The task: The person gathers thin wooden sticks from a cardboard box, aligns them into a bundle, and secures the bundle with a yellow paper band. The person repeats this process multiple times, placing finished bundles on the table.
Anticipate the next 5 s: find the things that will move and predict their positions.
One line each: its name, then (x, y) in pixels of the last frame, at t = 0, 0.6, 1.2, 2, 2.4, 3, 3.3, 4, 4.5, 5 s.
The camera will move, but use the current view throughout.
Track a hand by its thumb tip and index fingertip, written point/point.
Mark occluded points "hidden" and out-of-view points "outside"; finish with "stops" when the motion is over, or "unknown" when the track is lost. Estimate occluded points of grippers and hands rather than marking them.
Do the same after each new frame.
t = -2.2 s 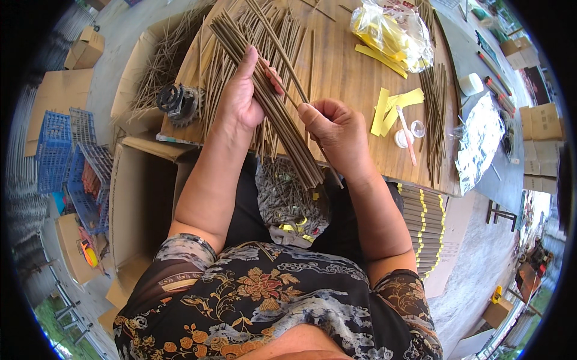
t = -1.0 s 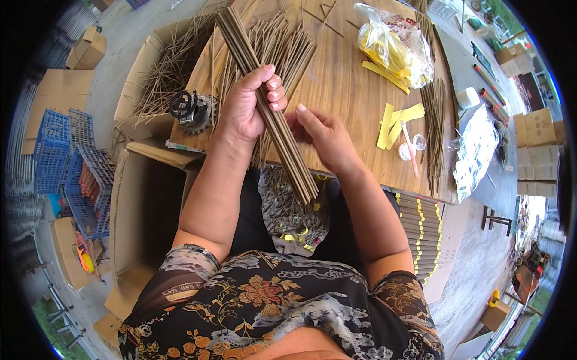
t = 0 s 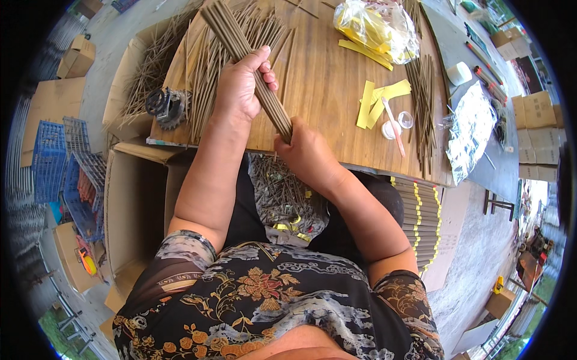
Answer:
bundle of thin wooden sticks: (262, 90) (256, 93) (253, 94) (249, 90) (247, 101) (250, 97) (248, 96) (232, 99) stops
left hand: (266, 45)/(263, 56) (249, 41)/(247, 55) (247, 42)/(249, 52) (246, 45)/(243, 56) (220, 36)/(224, 50) (235, 42)/(237, 55) (238, 43)/(236, 58) (196, 37)/(200, 52) (194, 39)/(196, 50) (210, 38)/(211, 52)
right hand: (274, 142)/(286, 143) (270, 145)/(282, 143) (261, 151)/(274, 152) (270, 142)/(284, 138) (260, 157)/(270, 158) (267, 150)/(276, 151) (272, 145)/(280, 142) (266, 152)/(276, 147) stops

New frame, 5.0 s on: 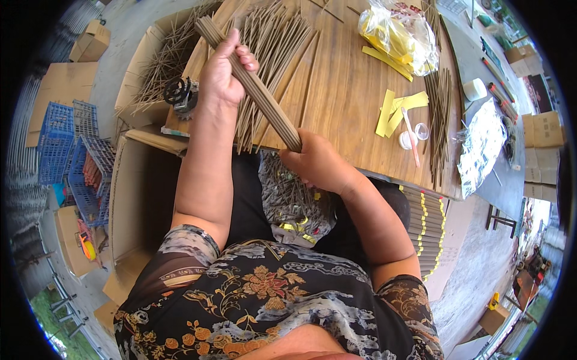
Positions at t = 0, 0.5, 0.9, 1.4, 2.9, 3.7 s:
bundle of thin wooden sticks: (261, 96) (261, 76) (261, 76) (262, 83) (233, 79) (263, 40)
left hand: (239, 31)/(238, 46) (262, 40)/(261, 60) (262, 42)/(264, 59) (258, 41)/(260, 59) (226, 35)/(225, 53) (295, 20)/(292, 35)
right hand: (286, 151)/(296, 151) (283, 138)/(299, 130) (293, 125)/(306, 120) (292, 122)/(302, 126) (286, 87)/(296, 90) (341, 90)/(328, 77)

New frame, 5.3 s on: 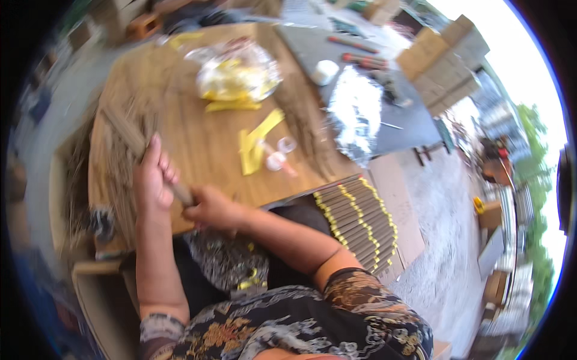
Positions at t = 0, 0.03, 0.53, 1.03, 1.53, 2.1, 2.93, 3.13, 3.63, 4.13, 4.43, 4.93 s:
bundle of thin wooden sticks: (162, 171) (163, 171) (167, 185) (153, 207) (165, 190) (160, 186) (162, 198) (156, 204) (151, 215) (166, 269) (186, 292) (191, 285)
left hand: (151, 134)/(154, 155) (152, 134)/(156, 154) (133, 136)/(143, 150) (95, 146)/(103, 162) (137, 139)/(144, 154) (132, 136)/(138, 154) (133, 151)/(141, 172) (129, 158)/(137, 178) (125, 171)/(133, 187) (133, 240)/(143, 255) (147, 258)/(164, 274) (161, 263)/(182, 288)
right hand: (179, 213)/(186, 210) (177, 211)/(185, 207) (178, 217)/(191, 219) (183, 243)/(194, 248) (176, 220)/(190, 222) (176, 220)/(187, 220) (218, 188)/(221, 190) (212, 207)/(215, 206) (179, 247)/(191, 240) (203, 296)/(209, 287) (211, 323)/(223, 320) (212, 304)/(216, 283)

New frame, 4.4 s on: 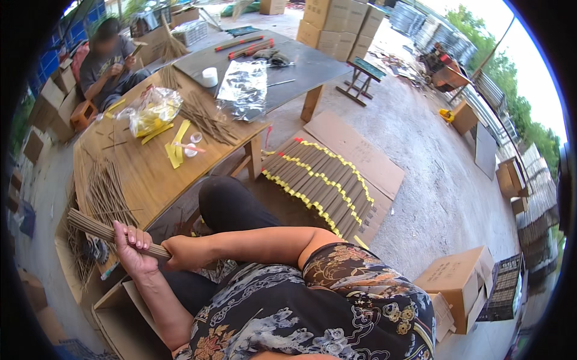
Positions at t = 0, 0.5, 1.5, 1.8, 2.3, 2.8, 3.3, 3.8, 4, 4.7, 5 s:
bundle of thin wooden sticks: (140, 246) (138, 234) (145, 251) (141, 245) (147, 245) (146, 252) (144, 245) (141, 243) (138, 252) (135, 257) (136, 257)
left hand: (112, 227)/(123, 234) (111, 210)/(127, 229) (101, 214)/(115, 221) (106, 213)/(117, 226) (113, 210)/(123, 223) (99, 219)/(111, 227) (109, 212)/(119, 227) (115, 217)/(125, 228) (110, 230)/(126, 242) (110, 239)/(125, 248) (110, 238)/(125, 246)
right hand: (167, 274)/(175, 268) (165, 258)/(164, 241) (162, 270)/(175, 262) (168, 266)/(177, 261) (172, 270)/(182, 266) (174, 275)/(183, 272) (173, 269)/(178, 264) (170, 263)/(172, 252) (168, 265)/(169, 249) (167, 262)/(172, 252) (166, 261)/(170, 255)

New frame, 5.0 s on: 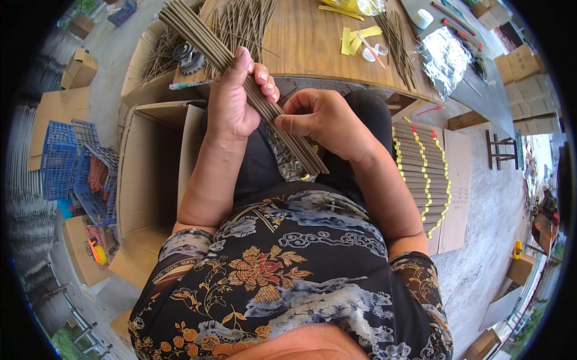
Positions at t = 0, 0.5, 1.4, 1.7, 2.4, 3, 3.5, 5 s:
bundle of thin wooden sticks: (250, 92) (233, 89) (193, 76) (200, 67) (229, 66) (254, 83) (249, 81) (316, 7)
single thin wooden stick: hidden (261, 104) (294, 41) (268, 36) hidden hidden hidden hidden
left hand: (238, 49)/(248, 71) (210, 49)/(222, 65) (163, 52)/(171, 63) (178, 41)/(185, 55) (215, 24)/(219, 39) (220, 14)/(233, 43) (226, 28)/(238, 56) outside/(331, 4)
right hand: (281, 124)/(288, 122) (278, 128)/(284, 128) (310, 65)/(318, 72) (270, 45)/(278, 49) (251, 109)/(267, 108) (257, 131)/(271, 134) (271, 112)/(288, 105) (300, 35)/(301, 29)

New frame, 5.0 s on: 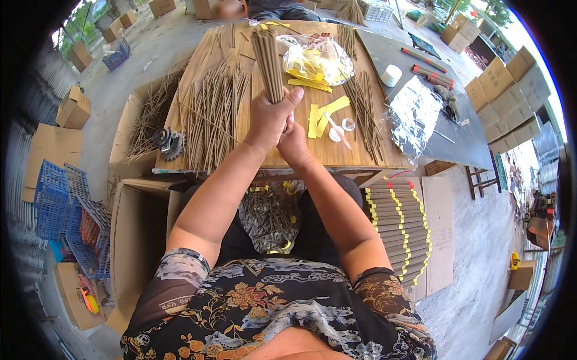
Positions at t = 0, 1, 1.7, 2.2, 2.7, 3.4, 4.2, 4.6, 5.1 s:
bundle of thin wooden sticks: (278, 99) (278, 99) (209, 91) (199, 162) (214, 190) (210, 180) (210, 195) (191, 155) (249, 92)
left hand: (299, 90)/(289, 101) (298, 94)/(288, 107) (178, 38)/(179, 74) (223, 165)/(210, 155) (214, 179)/(207, 171) (212, 182)/(202, 177) (211, 185)/(201, 177) (207, 150)/(193, 151) (270, 76)/(261, 89)
right hand: (265, 127)/(267, 119) (266, 127)/(267, 121) (286, 157)/(294, 161) (331, 163)/(327, 137) (323, 188)/(319, 171) (321, 189)/(329, 184) (316, 191)/(321, 191) (312, 185)/(314, 182) (314, 185)/(314, 182)

